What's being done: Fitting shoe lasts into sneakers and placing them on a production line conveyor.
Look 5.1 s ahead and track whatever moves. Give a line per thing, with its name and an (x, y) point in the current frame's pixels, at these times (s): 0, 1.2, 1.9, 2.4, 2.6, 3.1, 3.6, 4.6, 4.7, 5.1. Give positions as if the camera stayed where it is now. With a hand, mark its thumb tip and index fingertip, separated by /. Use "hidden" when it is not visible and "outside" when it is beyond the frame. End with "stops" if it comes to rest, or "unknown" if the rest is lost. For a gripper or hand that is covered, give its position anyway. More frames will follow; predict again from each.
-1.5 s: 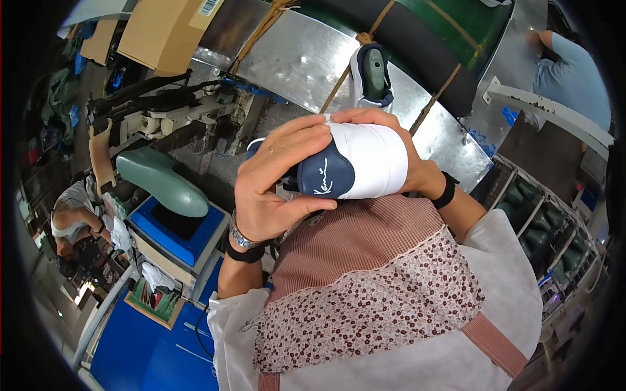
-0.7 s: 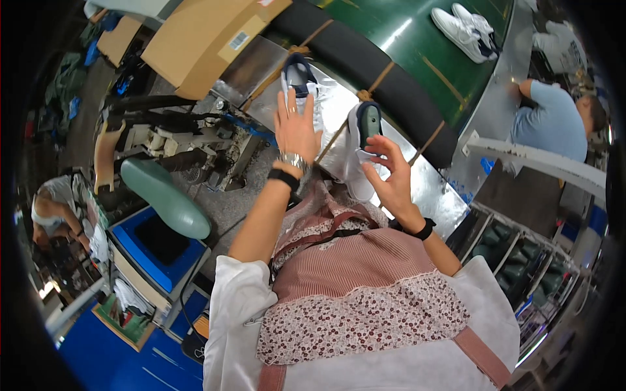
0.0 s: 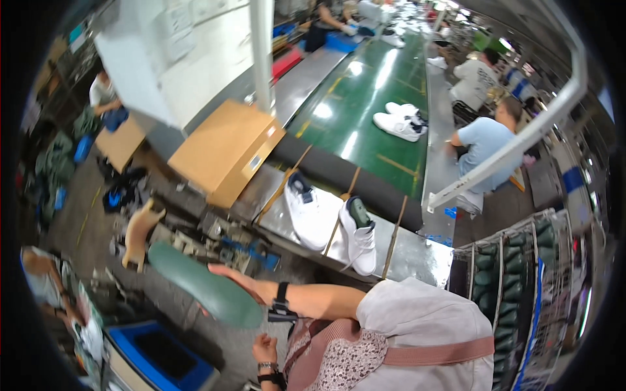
white sneaker with navy heel: (359, 235) (392, 233) (222, 248) (228, 250) (227, 249) (213, 255) (293, 290) (391, 259) (396, 254) (392, 241)
green shoe last: (205, 285) (412, 242) stops
green shoe last: (358, 212) (368, 196) hidden hidden hidden hidden (207, 277) stops
left hand: (275, 340)/(266, 336) (388, 221)/(375, 222) (209, 265)/(214, 261) (228, 272)/(235, 260) (223, 260)/(243, 239) (208, 278)/(220, 248) (295, 314)/(286, 291) (409, 270)/(393, 235) (412, 266)/(400, 234) (407, 244)/(394, 215)
right hand: (211, 268)/(196, 294) (401, 211)/(377, 218) (200, 258)/(192, 212) (207, 275)/(179, 237) (210, 274)/(182, 238) (206, 288)/(188, 236) (303, 317)/(301, 262) (409, 273)/(385, 235) (412, 269)/(389, 231) (409, 256)/(389, 219)

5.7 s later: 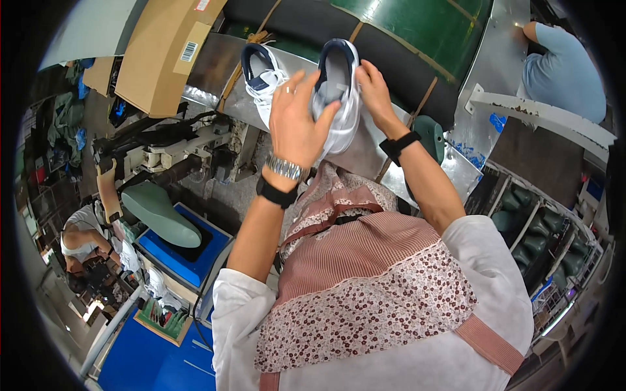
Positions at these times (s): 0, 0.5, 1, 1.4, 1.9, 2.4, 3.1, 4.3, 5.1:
white sneaker with navy heel: (262, 80) (262, 80) (273, 92) (409, 4) (448, 10) (448, 10) (448, 10) hidden hidden
white sneaker with navy heel: (336, 96) (336, 100) (320, 96) (412, 42) (435, 45) (435, 45) (435, 45) hidden hidden
green shoe last: (428, 139) (428, 139) (428, 139) (428, 139) (421, 159) (395, 197) (404, 316) hidden hidden
green shoe last: (160, 214) (160, 214) (162, 218) (157, 217) (163, 200) (371, 205) (417, 332) hidden hidden
left hand: (333, 102)/(317, 77) (287, 200)/(282, 194) (198, 227)/(205, 205) (161, 226)/(163, 196) (175, 217)/(175, 182) (322, 182)/(342, 172) (406, 303)/(406, 299) (316, 276)/(310, 267) (154, 281)/(157, 285)
right hand: (358, 70)/(359, 62) (320, 92)/(307, 70) (296, 91)/(287, 70) (446, 25)/(458, 13) (412, 158)/(430, 140) (395, 187)/(406, 184) (413, 318)/(410, 313) (428, 294)/(437, 299) (264, 265)/(260, 253)

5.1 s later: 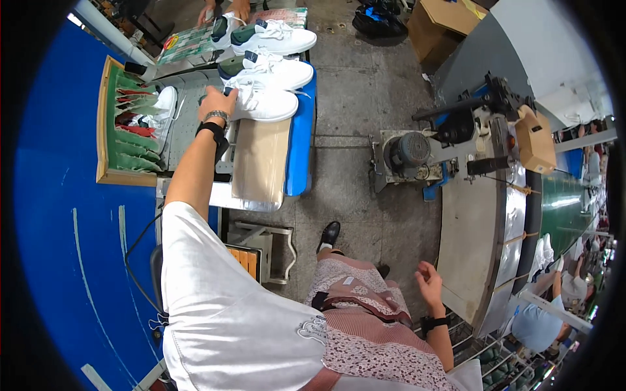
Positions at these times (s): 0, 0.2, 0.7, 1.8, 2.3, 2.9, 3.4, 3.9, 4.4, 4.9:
white sneaker with navy heel: (259, 104) (259, 103) (262, 153) (331, 216) (514, 240) (514, 182) (516, 184) (522, 186) (469, 238) (470, 231)
white sneaker with navy heel: (269, 72) (269, 72) (265, 74) (505, 248) (511, 257) stops
green shoe last: hidden hidden (214, 144) (272, 188) (515, 205) hidden hidden hidden (511, 173) (552, 211)
green shoe last: (231, 67) (231, 67) (231, 67) (520, 229) (528, 241) stops
left hand: (235, 90)/(215, 94) (239, 92)/(219, 94) (242, 153)/(233, 157) (313, 195)/(303, 196) (514, 231)/(510, 230) (492, 182)/(491, 181) (502, 184)/(513, 185) (508, 181)/(517, 179) (455, 242)/(451, 230) (465, 238)/(456, 220)
right hand: (417, 274)/(422, 262) (416, 259)/(420, 248) (296, 96)/(299, 64) (505, 246)/(515, 248) (522, 225)/(506, 217) (517, 173)/(534, 150) (515, 182)/(534, 154) (520, 185)/(544, 163) (517, 183)/(506, 173) (538, 231)/(546, 221)

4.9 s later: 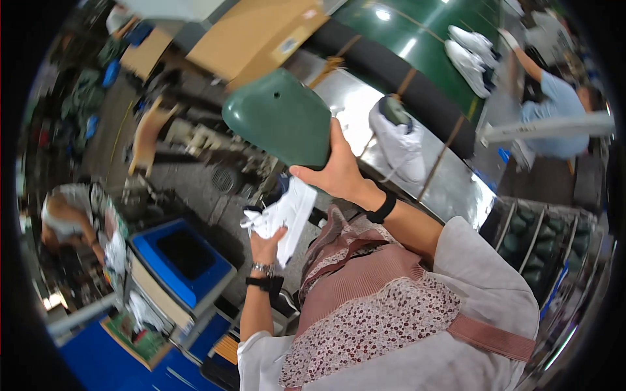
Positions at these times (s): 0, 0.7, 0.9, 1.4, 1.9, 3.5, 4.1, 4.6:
white sneaker with navy heel: (286, 215) (345, 99) stops
white sneaker with navy heel: (398, 142) (398, 142) (395, 146) (382, 160) (239, 140) (270, 186) (255, 262) (277, 91)
green shoe last: (279, 117) (445, 169) (443, 158) (449, 168) stops
green shoe last: (394, 109) (394, 109) (384, 107) (334, 121) hidden (194, 159) (224, 168) (414, 156)
left hand: (285, 228)/(270, 218) (396, 140)/(385, 119) (398, 134)/(392, 127) (345, 166)/(329, 167) (228, 165)/(229, 157) (251, 216)/(269, 199) (251, 291)/(254, 258) (291, 117)/(268, 112)
right hand: (297, 165)/(315, 117) (434, 176)/(453, 164) (439, 174)/(457, 160) (392, 128)/(362, 133) (209, 156)/(199, 104) (266, 175)/(272, 137) (257, 151)/(225, 157) (414, 170)/(428, 155)

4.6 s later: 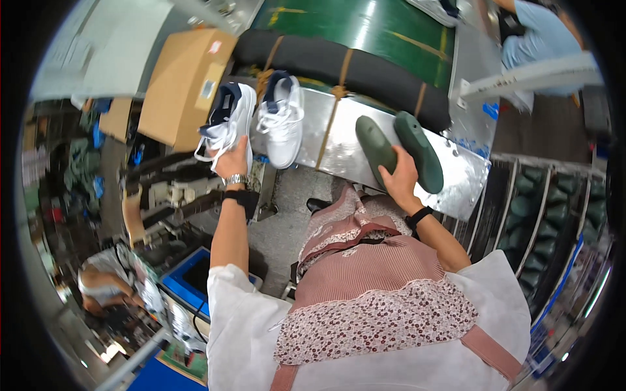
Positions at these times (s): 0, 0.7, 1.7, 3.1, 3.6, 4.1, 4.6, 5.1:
white sneaker with navy heel: (282, 119) (296, 123) (353, 122) (394, 15) (394, 15) (394, 15) hidden hidden
white sneaker with navy heel: (228, 122) (264, 139) (351, 41) (361, 12) (361, 12) (361, 12) hidden hidden
green shoe last: (419, 152) (419, 152) (419, 152) (405, 150) (441, 213) (471, 222) hidden hidden
green shoe last: (377, 150) (368, 123) hidden (365, 162) (432, 183) (468, 188) (481, 166) hidden
left hand: (245, 145)/(225, 147) (276, 108)/(263, 109) (348, 76)/(349, 67) (372, 142)/(365, 148) (442, 188)/(444, 179) (486, 201)/(483, 178) (477, 179)/(486, 171) (483, 205)/(490, 191)
right hand: (380, 165)/(393, 143) (357, 120)/(359, 100) (352, 51)/(369, 37) (397, 158)/(412, 164) (455, 204)/(441, 201) (480, 217)/(473, 219) (479, 187)/(485, 196) (469, 191)/(471, 194)

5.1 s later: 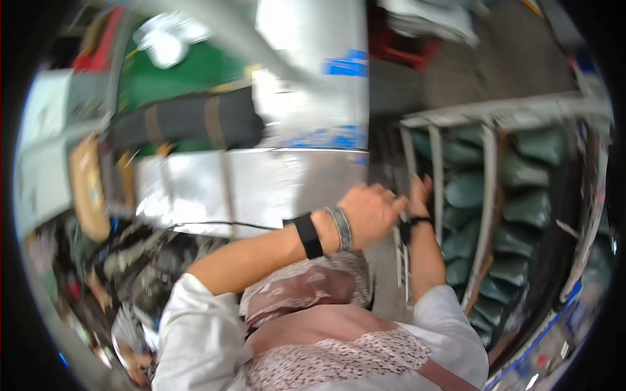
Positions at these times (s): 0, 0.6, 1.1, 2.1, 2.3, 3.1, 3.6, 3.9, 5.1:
white sneaker with navy heel: hidden (167, 353) (174, 359) (178, 372) (169, 374) (129, 310) (123, 278) (117, 277) (122, 282)
white sneaker with navy heel: hidden (166, 334) (166, 334) (176, 328) (177, 298) (151, 268) stops
green shoe last: hidden hidden (188, 362) (189, 366) (183, 367) (127, 296) hidden hidden hidden
left hand: (378, 224)/(391, 196) (204, 327)/(204, 328) (178, 350)/(185, 356) (191, 360)/(192, 362) (186, 360)/(186, 362) (143, 311)/(142, 308) (140, 272)/(140, 268) (133, 270)/(132, 263) (132, 281)/(124, 261)
right hand: (409, 173)/(419, 174) (365, 221)/(370, 218) (156, 319)/(152, 316) (178, 327)/(167, 317) (181, 298)/(170, 282) (124, 281)/(133, 274) (119, 287)/(101, 262) (117, 292)/(96, 272) (134, 296)/(106, 290)

